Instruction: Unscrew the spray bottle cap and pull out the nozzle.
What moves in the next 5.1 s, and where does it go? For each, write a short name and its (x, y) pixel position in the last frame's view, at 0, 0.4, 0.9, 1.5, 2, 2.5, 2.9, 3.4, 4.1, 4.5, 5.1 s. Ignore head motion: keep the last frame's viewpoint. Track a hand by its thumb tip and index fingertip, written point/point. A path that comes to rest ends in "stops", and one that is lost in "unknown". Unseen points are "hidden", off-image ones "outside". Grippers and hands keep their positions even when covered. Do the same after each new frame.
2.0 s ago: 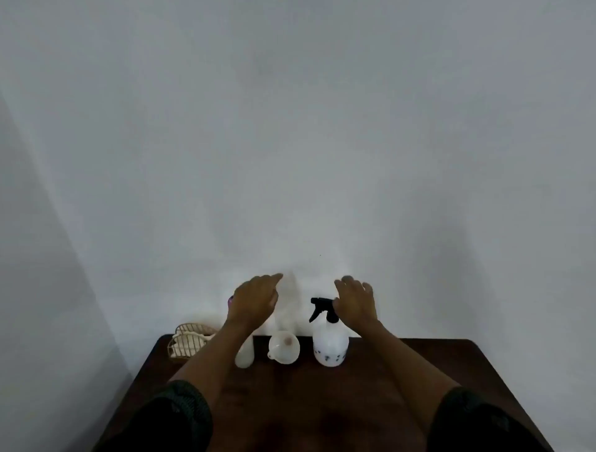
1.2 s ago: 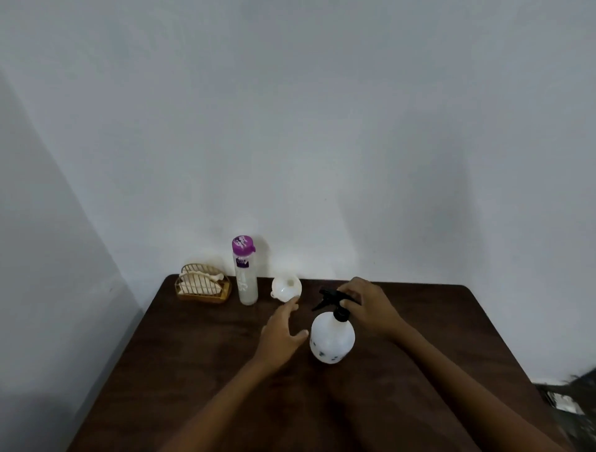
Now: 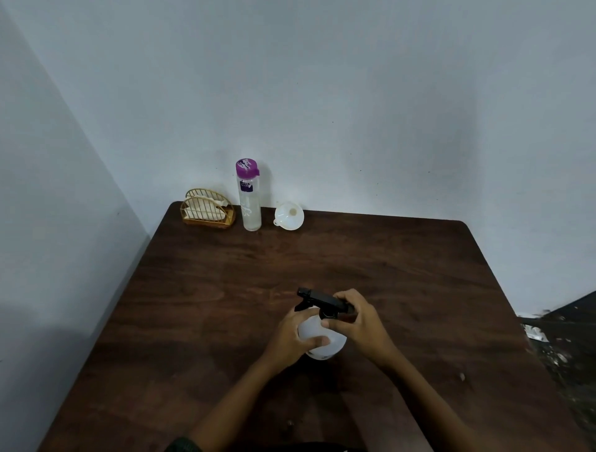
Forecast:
left hand: (328, 337)/(316, 306) (331, 340)/(319, 310) (333, 338)/(324, 306) (336, 339)/(327, 307) (335, 338)/(331, 305) (335, 329)/(327, 306) (331, 328)/(334, 314) stops

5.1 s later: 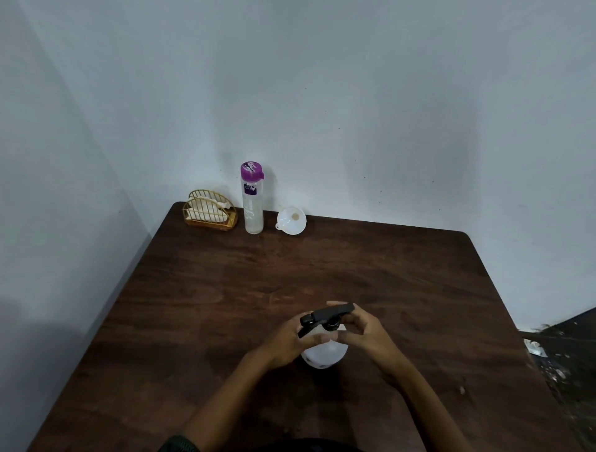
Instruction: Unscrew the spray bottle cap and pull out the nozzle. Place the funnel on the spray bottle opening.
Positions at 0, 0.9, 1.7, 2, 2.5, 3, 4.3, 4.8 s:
black spray nozzle with dip tube: (328, 315) (332, 309) (496, 225) (415, 271) (382, 315) (377, 318) stops
white plastic funnel: (292, 220) (292, 220) (292, 220) (292, 220) (292, 220) (292, 220) (317, 252) (351, 293)
left hand: (335, 335)/(332, 318) (325, 349)/(323, 318) (325, 350)/(318, 314) (324, 349)/(318, 314) (325, 350)/(322, 313) (286, 312)/(281, 287) (265, 318)/(252, 281) (301, 274)/(311, 276)
right hand: (329, 331)/(327, 306) (327, 326)/(330, 306) (462, 232)/(464, 228) (410, 286)/(416, 285) (377, 326)/(397, 320) (351, 260)/(352, 259) (335, 250)/(332, 247) (369, 290)/(364, 287)

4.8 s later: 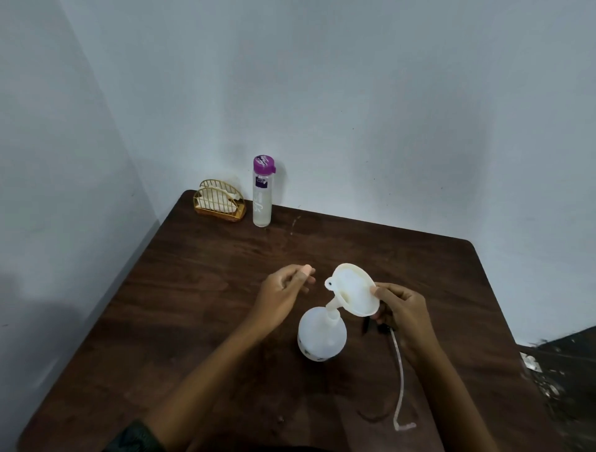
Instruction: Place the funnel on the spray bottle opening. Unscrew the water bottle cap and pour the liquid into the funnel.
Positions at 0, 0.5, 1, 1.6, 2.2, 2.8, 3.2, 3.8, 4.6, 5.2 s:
white plastic funnel: (354, 290) (349, 296) (338, 304) stops
tall clear water bottle with purple label: (263, 198) (263, 198) (263, 198) (263, 198) (264, 200) (398, 232) (433, 292) (425, 293) (410, 295) (406, 294)
purple bottle cap: (264, 164) (264, 164) (264, 164) (264, 164) (271, 169) (407, 176) (461, 225) (448, 222) (422, 229) (413, 228)
left hand: (307, 267)/(316, 271) (313, 287)/(321, 291) (301, 293)/(309, 299) (275, 226)/(276, 219) (274, 183)/(269, 160) (428, 194)/(416, 164) (492, 242)/(490, 218) (491, 246)/(481, 175) (436, 261)/(458, 199) (434, 253)/(445, 203)
right hand: (372, 289)/(366, 285) (369, 293)/(363, 290) (358, 303)/(352, 302) (376, 276)/(365, 280) (371, 271)/(363, 266) (375, 221)/(400, 192) (407, 259)/(442, 226) (395, 263)/(427, 228) (384, 269)/(402, 239) (374, 269)/(396, 243)

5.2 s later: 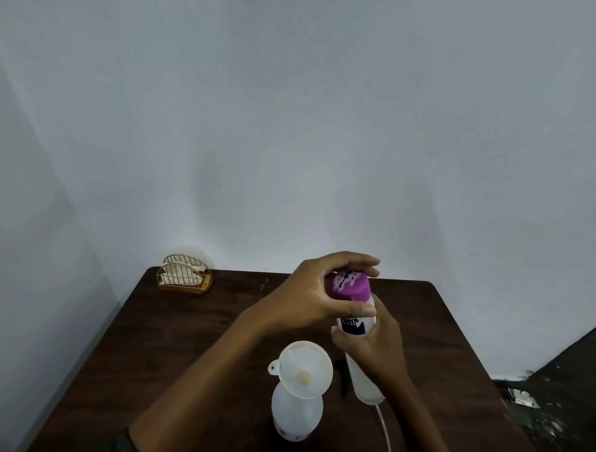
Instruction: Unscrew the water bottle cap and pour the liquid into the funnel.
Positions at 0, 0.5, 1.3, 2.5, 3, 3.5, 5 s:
tall clear water bottle with purple label: (361, 349) (358, 357) (367, 356) (367, 377) (369, 381) (373, 374) (379, 368)
purple bottle cap: (350, 286) (344, 290) (341, 289) (232, 396) stops
left hand: (371, 307)/(374, 260) (373, 303)/(380, 260) (354, 306)/(359, 257) (272, 423)/(247, 348) (317, 398)/(302, 329) (314, 394)/(299, 333) (317, 390)/(303, 332)
right hand: (329, 328)/(343, 300) (328, 339)/(338, 314) (337, 342)/(347, 315) (344, 382)/(345, 351) (346, 392)/(346, 362) (347, 387)/(345, 361) (346, 380)/(346, 354)

